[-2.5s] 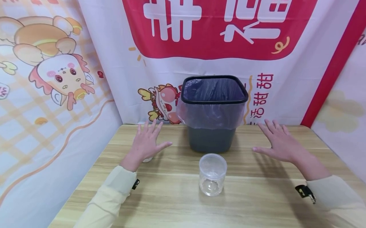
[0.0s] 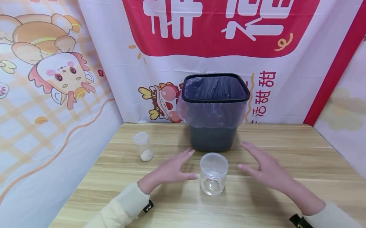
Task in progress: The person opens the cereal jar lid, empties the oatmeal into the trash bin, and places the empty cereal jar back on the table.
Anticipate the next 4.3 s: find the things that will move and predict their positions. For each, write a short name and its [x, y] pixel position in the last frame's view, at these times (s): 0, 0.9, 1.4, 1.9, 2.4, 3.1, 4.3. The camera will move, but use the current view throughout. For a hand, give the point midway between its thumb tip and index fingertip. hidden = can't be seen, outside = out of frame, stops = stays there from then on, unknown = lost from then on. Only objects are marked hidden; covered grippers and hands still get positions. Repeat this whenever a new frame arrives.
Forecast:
round translucent jar lid: [214, 164] [214, 164] [214, 164] [216, 163] [220, 162] [224, 162] [225, 163]
left hand: [193, 162] [209, 174] [212, 176] [213, 174] [212, 173] [213, 172] [214, 175]
right hand: [236, 154] [222, 164] [221, 165] stops

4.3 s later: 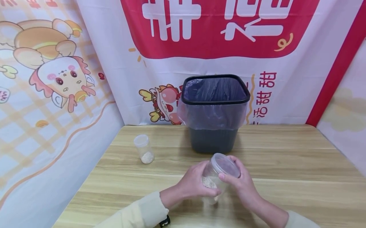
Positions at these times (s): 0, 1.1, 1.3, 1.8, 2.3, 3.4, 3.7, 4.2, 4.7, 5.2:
round translucent jar lid: [226, 165] [224, 161] [225, 162] [223, 165] [224, 167] [221, 162] [221, 165] [220, 162] stops
right hand: [219, 166] [218, 160] [217, 160] [216, 164] [218, 165] [216, 163] [216, 166] [216, 162] [215, 160] [213, 161]

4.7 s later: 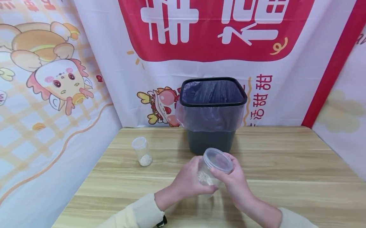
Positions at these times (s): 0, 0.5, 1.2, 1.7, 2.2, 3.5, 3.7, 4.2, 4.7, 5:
clear plastic oatmeal jar: [210, 174] [209, 174] [209, 181] [208, 174] stops

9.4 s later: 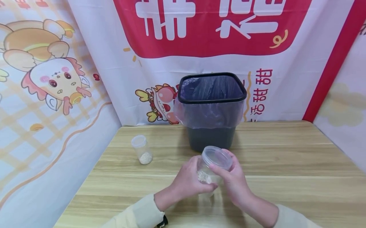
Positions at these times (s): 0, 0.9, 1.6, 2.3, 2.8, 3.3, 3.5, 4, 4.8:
round translucent jar lid: [217, 158] [227, 149] [244, 142] [256, 140] [257, 142] [258, 142] [259, 143] [260, 145] [266, 157]
right hand: [213, 158] [223, 148] [237, 142] [250, 140] [253, 141] [254, 142] [255, 142] [254, 146] [262, 160]

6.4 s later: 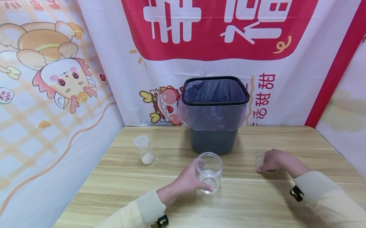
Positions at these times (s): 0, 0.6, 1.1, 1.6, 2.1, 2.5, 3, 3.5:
left hand: [206, 174] [206, 172] [206, 167] [206, 167] [204, 165] [204, 166] stops
right hand: [260, 165] [252, 156] [238, 163] [229, 168] [223, 170] [216, 171] [212, 172] [211, 172]

